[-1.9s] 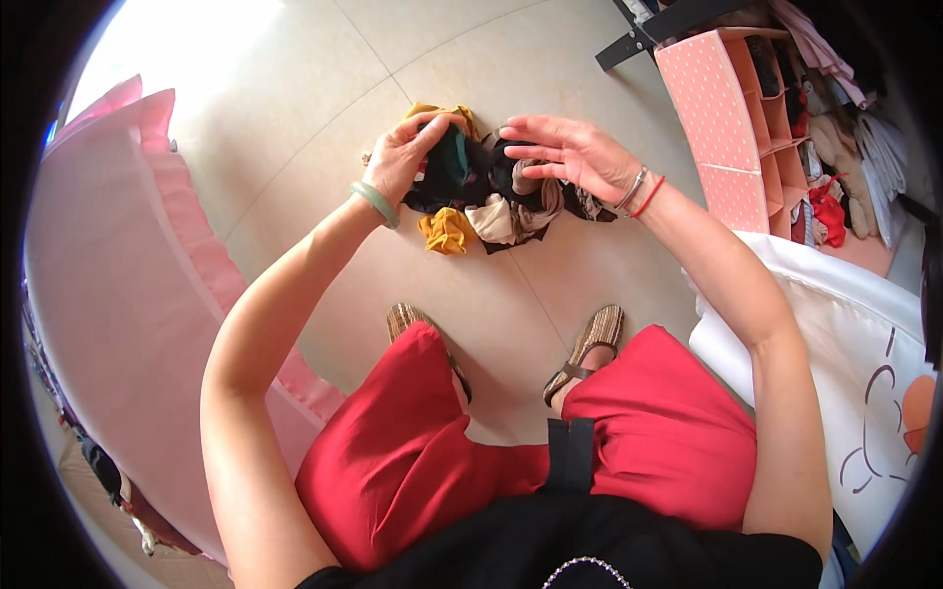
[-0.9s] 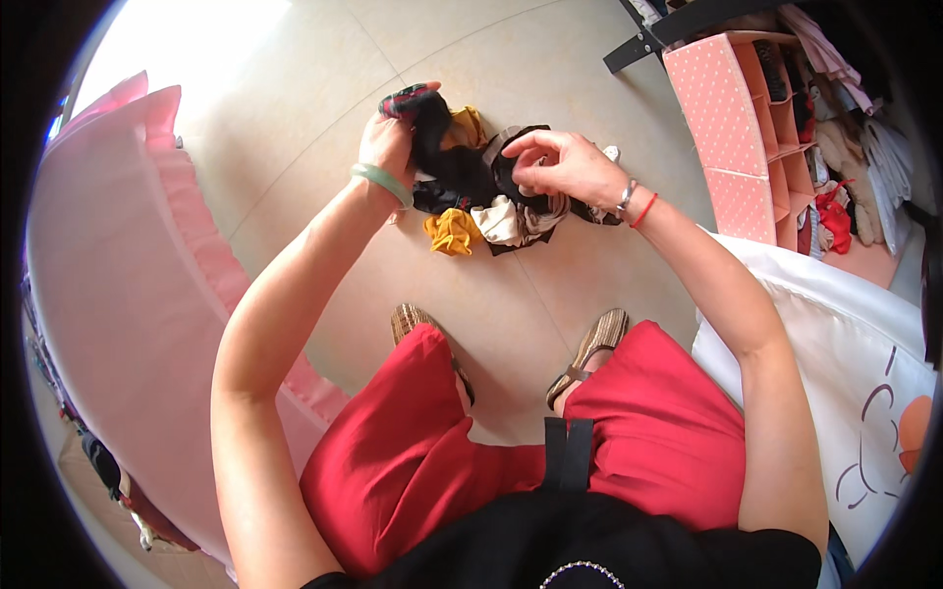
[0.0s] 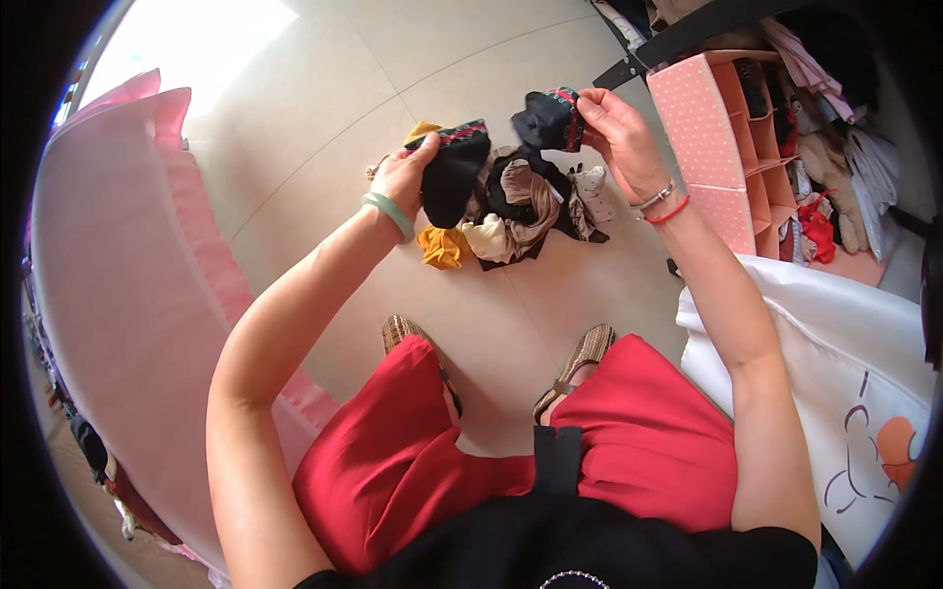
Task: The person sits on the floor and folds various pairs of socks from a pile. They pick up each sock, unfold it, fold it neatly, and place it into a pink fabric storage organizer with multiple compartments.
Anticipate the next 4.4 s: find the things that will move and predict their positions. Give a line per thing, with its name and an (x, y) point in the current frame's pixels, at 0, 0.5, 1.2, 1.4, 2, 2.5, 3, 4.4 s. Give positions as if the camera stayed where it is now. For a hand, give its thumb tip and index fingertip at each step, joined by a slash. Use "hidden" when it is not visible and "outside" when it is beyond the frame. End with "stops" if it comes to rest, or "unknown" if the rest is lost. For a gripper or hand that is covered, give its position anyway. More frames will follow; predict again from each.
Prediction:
black sock with red-green cuff: (452, 169) (452, 167) (412, 92) (423, 94) (438, 60) stops
black sock with red-green cuff: (548, 121) (479, 219) (451, 135) (456, 147) (484, 109) stops
pair of black socks with white stripes: hidden hidden (497, 187) (497, 187) (497, 187) (518, 176) (511, 189) (539, 155)
taupe sock: (530, 199) (530, 199) (530, 199) (530, 199) (530, 199) (518, 217) (542, 203) (522, 225)
left hand: (433, 134)/(442, 144) (480, 162)/(497, 167) (437, 102)/(434, 94) (452, 108)/(449, 99) (442, 103)/(429, 84) (502, 191)/(500, 171) (496, 176)/(493, 166) (496, 167)/(505, 142)
right hand: (581, 99)/(570, 101) (512, 217)/(511, 212) (526, 165)/(525, 160) (557, 104)/(510, 119) (521, 161)/(526, 141) (537, 218)/(539, 210) (564, 183)/(558, 177) (579, 135)/(572, 116)

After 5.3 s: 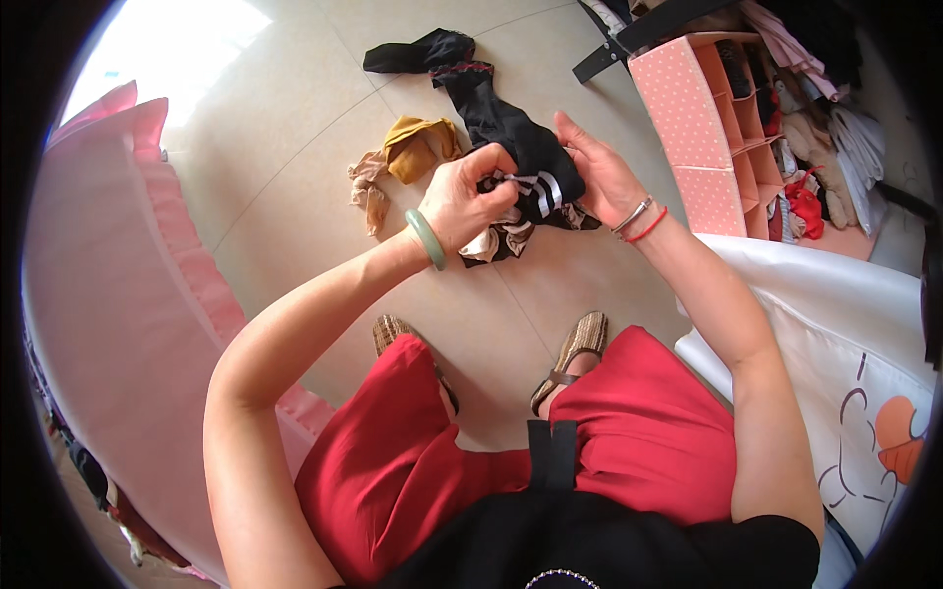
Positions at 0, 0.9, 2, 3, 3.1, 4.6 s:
pair of black socks with white stripes: (533, 165) (555, 162) (529, 137) (535, 175) (528, 170) (528, 135)
left hand: (509, 185)/(503, 179) (517, 157)/(532, 155) (504, 165)/(492, 164) (498, 134)/(522, 145) (498, 130)/(519, 140) (497, 94)/(525, 100)
right hand: (554, 131)/(543, 141) (585, 100)/(581, 107) (600, 95)/(585, 104) (545, 207)/(535, 193) (546, 209)/(535, 196) (549, 93)/(543, 95)

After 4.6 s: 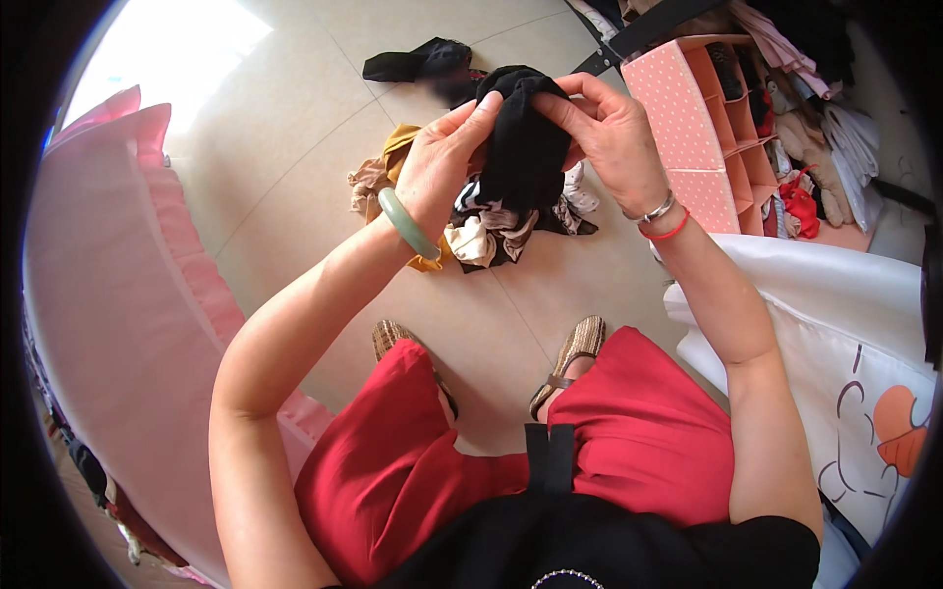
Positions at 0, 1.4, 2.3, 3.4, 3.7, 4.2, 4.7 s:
pair of black socks with white stripes: (520, 140) (537, 109) (546, 146) (545, 148) (551, 150) (546, 130) (562, 132)
left hand: (491, 101)/(519, 106) (543, 101)/(537, 92) (526, 68)/(541, 44) (548, 85)/(552, 79) (559, 89)/(559, 97) (546, 85)/(540, 70) (563, 97)/(562, 97)
right hand: (542, 99)/(536, 101) (564, 74)/(570, 68) (602, 83)/(574, 54) (583, 83)/(578, 58) (594, 89)/(575, 71) (574, 90)/(566, 70) (587, 98)/(574, 68)

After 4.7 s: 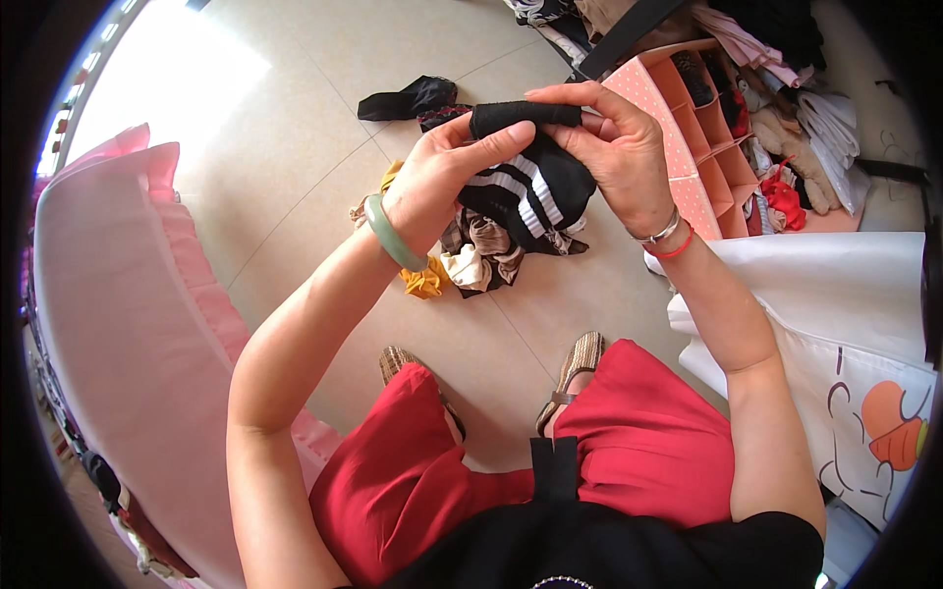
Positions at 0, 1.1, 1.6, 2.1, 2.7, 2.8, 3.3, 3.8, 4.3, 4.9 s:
pair of black socks with white stripes: (530, 159) (529, 145) (528, 149) (533, 140) (668, 78) (686, 86) (745, 69) (711, 69) (707, 73) (686, 73)
left hand: (526, 128)/(530, 127) (523, 151)/(526, 127) (492, 104)/(526, 134) (518, 149)/(522, 114) (627, 96)/(616, 73) (652, 102)/(640, 80) (675, 113)/(696, 95) (682, 113)/(676, 105) stops
right hand: (550, 126)/(535, 99) (554, 130)/(540, 104) (585, 149)/(542, 147) (555, 130)/(535, 104) (655, 102)/(655, 85) (674, 104)/(673, 89) (727, 70)/(753, 73) (704, 79)/(719, 74) (700, 73)/(705, 65) (682, 73)/(676, 63)

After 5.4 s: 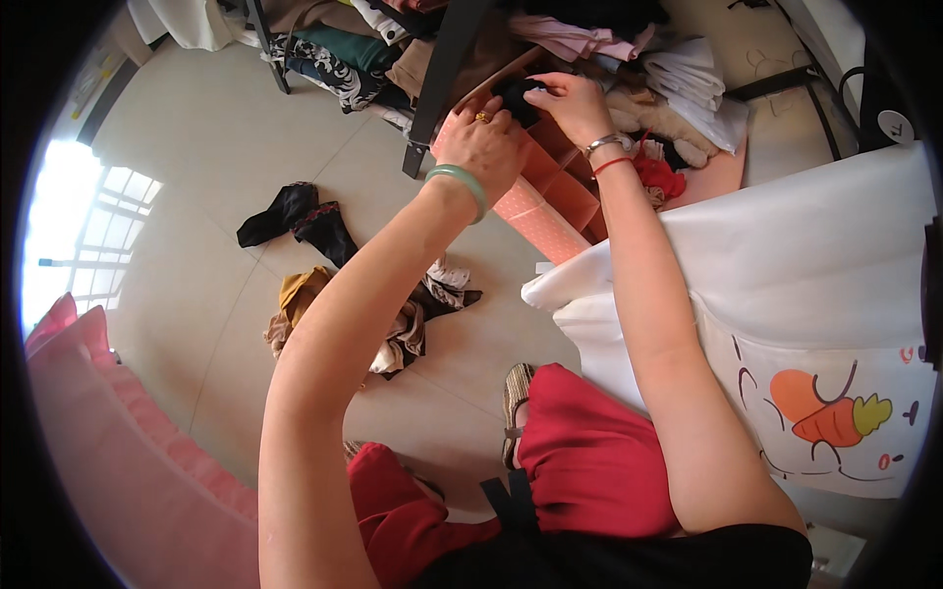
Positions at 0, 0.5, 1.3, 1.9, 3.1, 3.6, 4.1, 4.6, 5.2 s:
pair of cream polka-dot socks: (446, 281) (446, 281) (446, 281) (446, 281) (446, 281) (436, 266) (406, 258) (385, 255) (373, 283)
left hand: (522, 142)/(516, 129) (520, 147)/(511, 133) (519, 145)/(512, 128) (511, 194)/(524, 152) (364, 237)/(394, 240) (377, 245)/(401, 251) (389, 228)/(375, 220) (382, 273)/(365, 250) (365, 229)/(369, 232)
right hand: (524, 95)/(528, 77) (489, 85)/(495, 95) (528, 48)/(508, 74) (524, 67)/(523, 92) (464, 189)/(436, 208) (437, 271)/(454, 256) (431, 213)/(408, 223) (405, 216)/(404, 201) (387, 206)/(387, 196)

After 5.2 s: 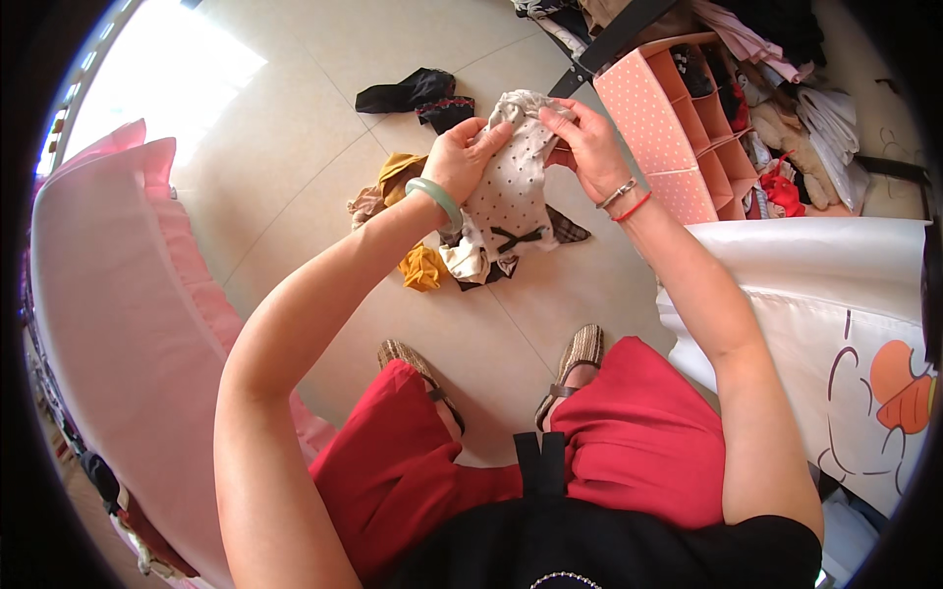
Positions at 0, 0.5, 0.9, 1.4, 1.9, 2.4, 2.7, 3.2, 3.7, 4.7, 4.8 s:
pair of cream polka-dot socks: (510, 174) (498, 184) (510, 167) (505, 154) (484, 141) (509, 137) (515, 114) (538, 124) (519, 133) (530, 87) (531, 83)
left hand: (510, 126)/(507, 134) (520, 128)/(516, 131) (520, 120)/(521, 129) (504, 95)/(508, 106) (463, 71)/(474, 87) (496, 65)/(531, 93) (481, 59)/(500, 73) (525, 62)/(532, 76) (517, 65)/(517, 75) (508, 33)/(513, 38) (505, 22)/(510, 28)
right hand: (540, 112)/(538, 106) (530, 118)/(534, 96) (541, 113)/(545, 104) (533, 99)/(547, 101) (545, 112)/(556, 107) (537, 101)/(546, 94) (546, 129)/(542, 117) (570, 78)/(564, 74) (567, 70)/(565, 85) (550, 95)/(565, 78) (511, 141)/(524, 120)

